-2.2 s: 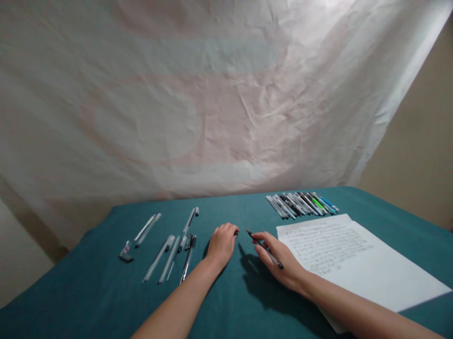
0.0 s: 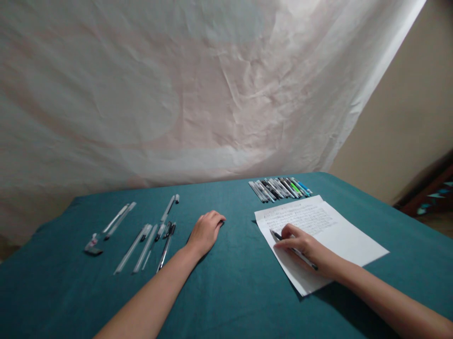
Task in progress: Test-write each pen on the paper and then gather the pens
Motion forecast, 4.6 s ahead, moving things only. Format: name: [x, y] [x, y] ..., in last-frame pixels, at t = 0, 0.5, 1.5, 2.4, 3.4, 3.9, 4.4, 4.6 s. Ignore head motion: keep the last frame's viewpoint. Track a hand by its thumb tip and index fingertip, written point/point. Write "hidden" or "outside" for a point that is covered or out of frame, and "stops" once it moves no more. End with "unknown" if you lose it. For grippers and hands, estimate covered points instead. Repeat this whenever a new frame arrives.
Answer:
black-grip pen: [294, 249] [295, 248] [296, 245] [246, 246] [233, 236] [239, 195] [250, 190] [251, 193]
left hand: [223, 224]/[227, 222] [223, 223]/[227, 222] [223, 224]/[227, 222] [217, 213]/[216, 212] [216, 214]/[216, 213] [204, 211]/[203, 210] [208, 211]/[208, 210] [208, 211]/[208, 210]
right hand: [289, 254]/[277, 251] [293, 254]/[277, 251] [289, 247]/[278, 241] [243, 251]/[232, 242] [225, 237]/[218, 233] [237, 198]/[235, 198] [253, 191]/[246, 192] [249, 203]/[238, 204]

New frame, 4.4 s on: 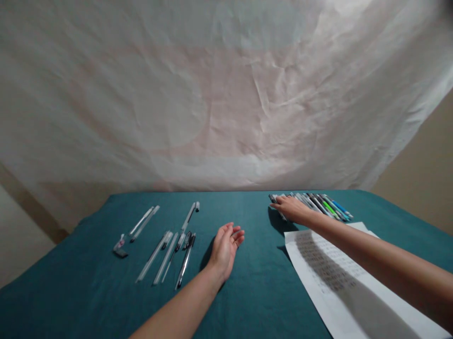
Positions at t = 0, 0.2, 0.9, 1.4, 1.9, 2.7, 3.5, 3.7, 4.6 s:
clear pen barrel: [189, 216] [189, 216] [189, 216] [189, 216] [189, 216] [189, 216] [189, 216] [233, 253] [225, 231]
small black pen end plug: [197, 210] [197, 210] hidden hidden hidden [245, 247] stops
clear pen cap: [198, 205] [198, 205] [197, 207] hidden hidden [245, 238] stops
left hand: [233, 228]/[233, 226] [233, 228]/[233, 226] [197, 209]/[203, 204] [204, 210]/[208, 214] [227, 220]/[234, 222] [242, 255]/[247, 236] [237, 263]/[235, 246] [235, 260]/[236, 252] [229, 238]/[226, 230]
right hand: [282, 208]/[273, 208] [280, 224]/[265, 222] [258, 295]/[246, 291] [257, 290]/[246, 288] [258, 293]/[246, 292] [266, 305]/[251, 303] [263, 302]/[249, 300] [262, 301]/[248, 299] [274, 266]/[266, 256]

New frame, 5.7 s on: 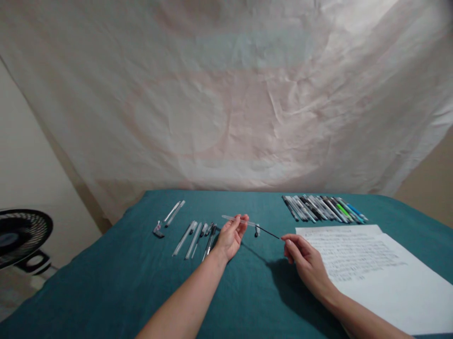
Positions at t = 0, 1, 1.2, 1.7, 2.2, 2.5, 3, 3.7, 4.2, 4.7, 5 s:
clear pen barrel: [241, 221] [245, 222] [244, 222] [247, 224] [248, 224] [249, 225] [248, 225] [250, 227] stops
small black pen end plug: [256, 234] [253, 234] [257, 233] [268, 227] [268, 229] [268, 230] [269, 229] [270, 231] stops
left hand: [239, 220]/[240, 219] [242, 222]/[245, 221] [243, 222]/[245, 221] [246, 225]/[248, 223] [248, 225]/[250, 224] [249, 225]/[251, 224] [250, 225]/[252, 224] [252, 227]/[254, 227] stops
right hand: [289, 243]/[283, 241] [253, 244]/[254, 244] [256, 246]/[252, 244] [273, 232]/[272, 229] [272, 235]/[271, 232] [273, 235]/[272, 233] [274, 234]/[270, 231] [275, 235]/[272, 235] [274, 234]/[272, 235] [274, 235]/[272, 240] [272, 237]/[271, 238]

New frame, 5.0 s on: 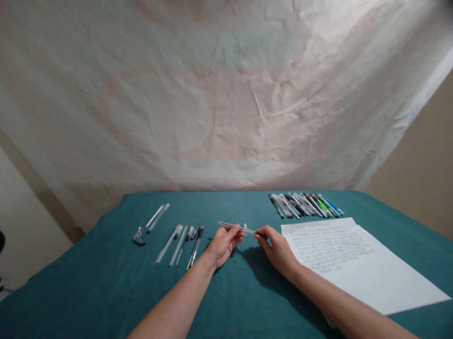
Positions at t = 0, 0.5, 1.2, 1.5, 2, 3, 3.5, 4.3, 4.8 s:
right hand: [258, 237]/[257, 238] [257, 239]/[257, 239] [258, 237]/[260, 245] [258, 237]/[258, 239] [259, 237]/[260, 242] stops

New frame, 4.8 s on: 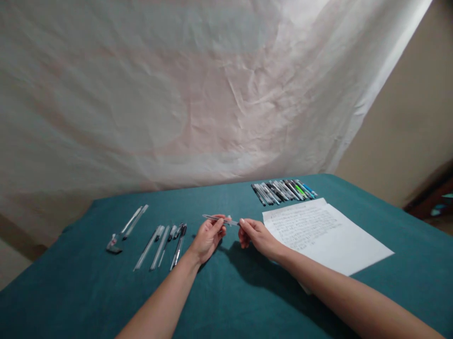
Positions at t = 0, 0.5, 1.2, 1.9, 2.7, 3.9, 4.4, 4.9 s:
clear pen barrel: [222, 220] [224, 219] [295, 211] [347, 230] [344, 233] [348, 230] [301, 230] [263, 235]
small black pen end plug: [239, 224] [242, 223] [314, 202] [373, 230] [366, 227] [373, 224] [324, 234] [280, 246]
left hand: [223, 222]/[224, 218] [225, 221]/[225, 216] [277, 257]/[283, 254] [293, 278]/[299, 259] [294, 278]/[298, 260] [291, 276]/[295, 258] [233, 215]/[231, 213] [235, 216]/[236, 212]
right hand: [242, 220]/[241, 236] [245, 218]/[244, 234] [293, 199]/[276, 213] [323, 229]/[323, 230] [325, 234]/[328, 239] [328, 232]/[332, 237] [286, 232]/[283, 232] [255, 231]/[252, 229]

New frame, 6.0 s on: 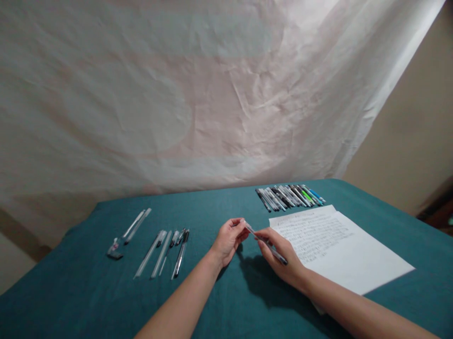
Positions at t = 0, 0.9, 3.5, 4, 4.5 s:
clear pen barrel: [266, 244] [265, 246] [254, 205] stops
left hand: [245, 222]/[243, 222] [247, 225]/[243, 221] [241, 229]/[236, 221] [224, 236]/[219, 232] [179, 241]/[181, 237]

